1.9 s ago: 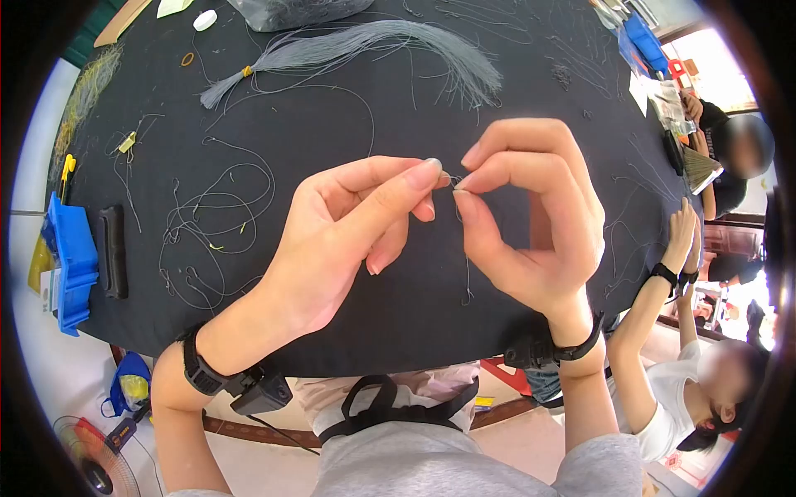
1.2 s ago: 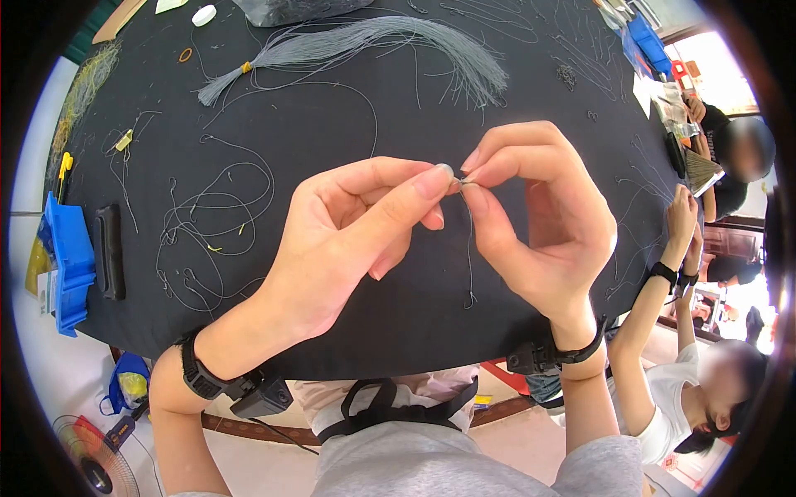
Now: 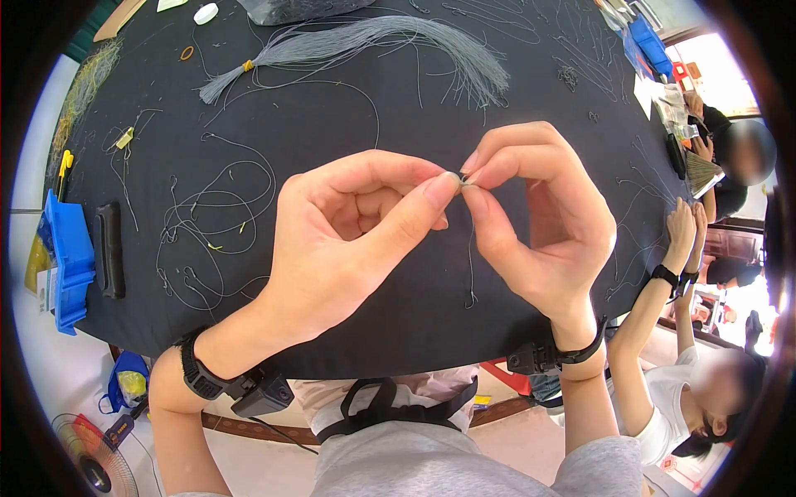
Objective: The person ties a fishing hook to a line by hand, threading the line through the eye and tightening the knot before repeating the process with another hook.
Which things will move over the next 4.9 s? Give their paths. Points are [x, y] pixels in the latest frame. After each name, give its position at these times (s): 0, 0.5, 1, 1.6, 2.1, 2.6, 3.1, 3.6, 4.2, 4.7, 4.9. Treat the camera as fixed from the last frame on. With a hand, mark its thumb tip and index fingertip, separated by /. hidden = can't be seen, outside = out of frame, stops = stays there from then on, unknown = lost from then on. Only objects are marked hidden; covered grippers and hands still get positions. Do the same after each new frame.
short gray fishing line with hook: [471, 236] [470, 237] [471, 238] [470, 246] stops
left hand: [441, 195]/[446, 181] [445, 197]/[443, 187] [442, 197]/[441, 187] [425, 214]/[435, 191] [426, 214]/[435, 182] [424, 214]/[442, 188] [425, 225]/[443, 199] [427, 214]/[436, 186] [428, 215]/[433, 190] [424, 210]/[441, 190] [428, 210]/[442, 196]
right hand: [479, 196]/[485, 175] [479, 196]/[485, 175] [478, 199]/[482, 179] [488, 207]/[489, 187] [487, 211]/[486, 187] [485, 216]/[486, 192] [488, 220]/[485, 200] [490, 226]/[486, 191] [488, 205]/[486, 187] stops

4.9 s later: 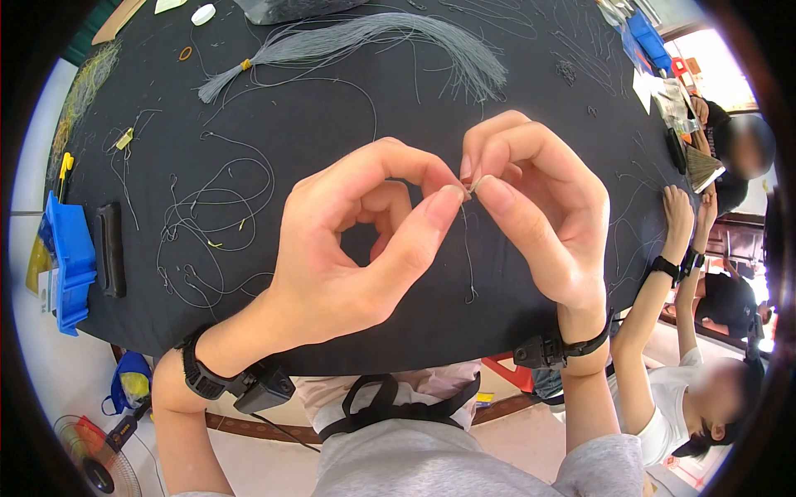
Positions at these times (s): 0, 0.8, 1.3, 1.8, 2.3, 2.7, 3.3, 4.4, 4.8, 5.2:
left hand: [424, 201]/[439, 188] [435, 178]/[450, 188] [433, 182]/[446, 189] [438, 188]/[447, 190] [436, 191]/[447, 193] [434, 192]/[445, 193] [432, 196]/[443, 196] [440, 196]/[450, 198] [435, 193]/[448, 202] [435, 199]/[446, 204]
right hand: [490, 194]/[481, 179] [496, 178]/[496, 156] [477, 190]/[474, 170] [479, 192]/[479, 170] [476, 190]/[475, 169] [471, 190]/[472, 173] [465, 193]/[469, 175] [470, 194]/[471, 178] stops

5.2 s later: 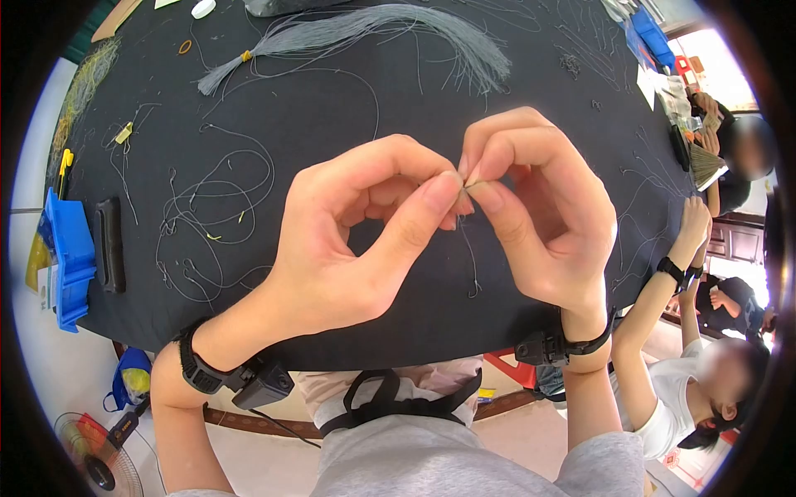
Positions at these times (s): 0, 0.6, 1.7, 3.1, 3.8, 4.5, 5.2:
left hand: [441, 188]/[451, 194] [444, 186]/[452, 198] [441, 187]/[454, 202] [425, 191]/[433, 183] [429, 199]/[437, 185] stops

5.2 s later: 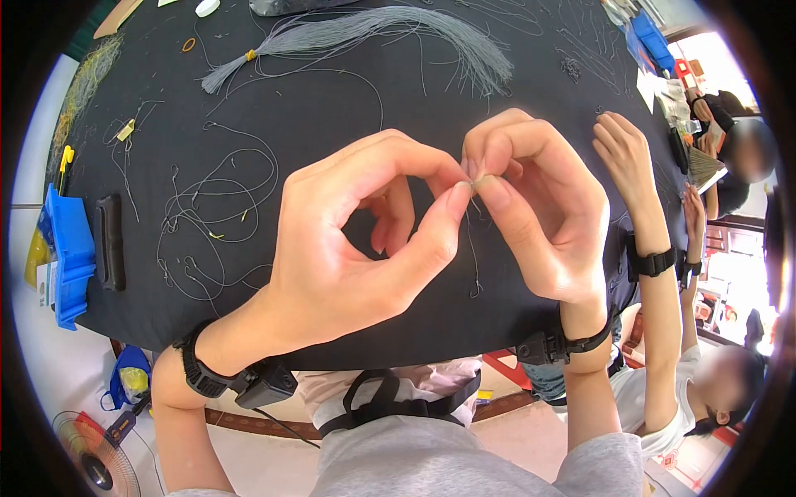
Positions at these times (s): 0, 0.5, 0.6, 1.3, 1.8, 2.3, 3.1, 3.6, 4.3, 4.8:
left hand: [438, 201]/[446, 189] [438, 196]/[445, 183] [437, 195]/[443, 182] [438, 194]/[440, 186] [435, 193]/[438, 188] [433, 189]/[437, 183] [450, 179]/[462, 171] [448, 179]/[457, 173] [450, 181]/[455, 168] [445, 175]/[450, 168]
right hand: [486, 189]/[484, 168] [482, 187]/[484, 165] [483, 184]/[485, 160] [481, 181]/[483, 166] [478, 183]/[479, 166] [487, 180]/[486, 164] [488, 181]/[487, 160] [488, 182]/[487, 164] [488, 182]/[486, 162] [496, 174]/[497, 154]

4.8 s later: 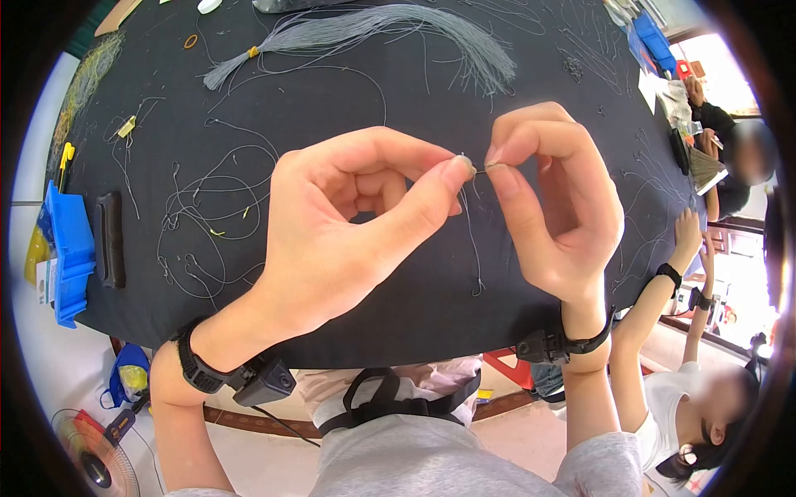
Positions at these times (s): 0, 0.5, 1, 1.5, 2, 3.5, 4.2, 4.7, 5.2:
left hand: [449, 173]/[453, 166] [451, 172]/[453, 170] [449, 170]/[454, 168] [447, 170]/[449, 163] [442, 189]/[447, 173] stops

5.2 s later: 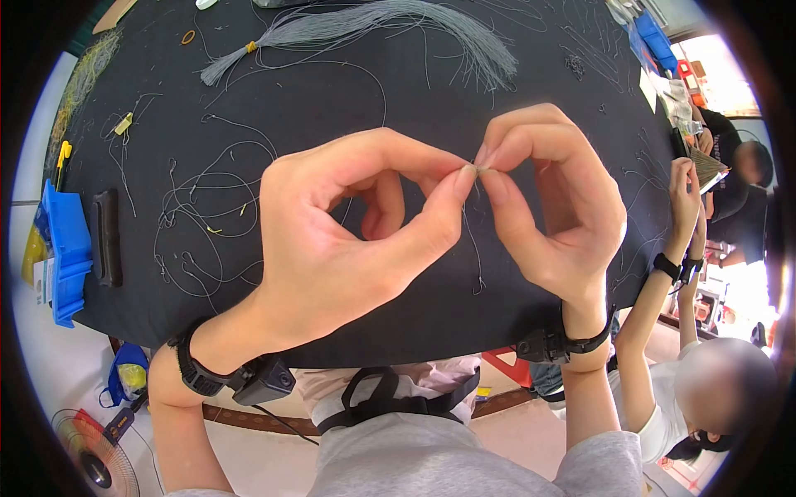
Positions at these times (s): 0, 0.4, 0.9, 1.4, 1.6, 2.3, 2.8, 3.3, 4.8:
left hand: [442, 190]/[450, 177] [456, 187]/[458, 179] [459, 182]/[468, 171] [453, 185]/[468, 137] [451, 191]/[467, 152] [459, 192]/[462, 169] [456, 198]/[460, 171] [453, 195]/[455, 174] [434, 188]/[445, 186]
right hand: [494, 177]/[498, 157] [496, 182]/[501, 160] [509, 182]/[507, 166] [513, 190]/[504, 165] [515, 182]/[504, 160] [518, 170]/[518, 148] [507, 186]/[511, 162] [508, 184]/[508, 161] [507, 175]/[509, 154]

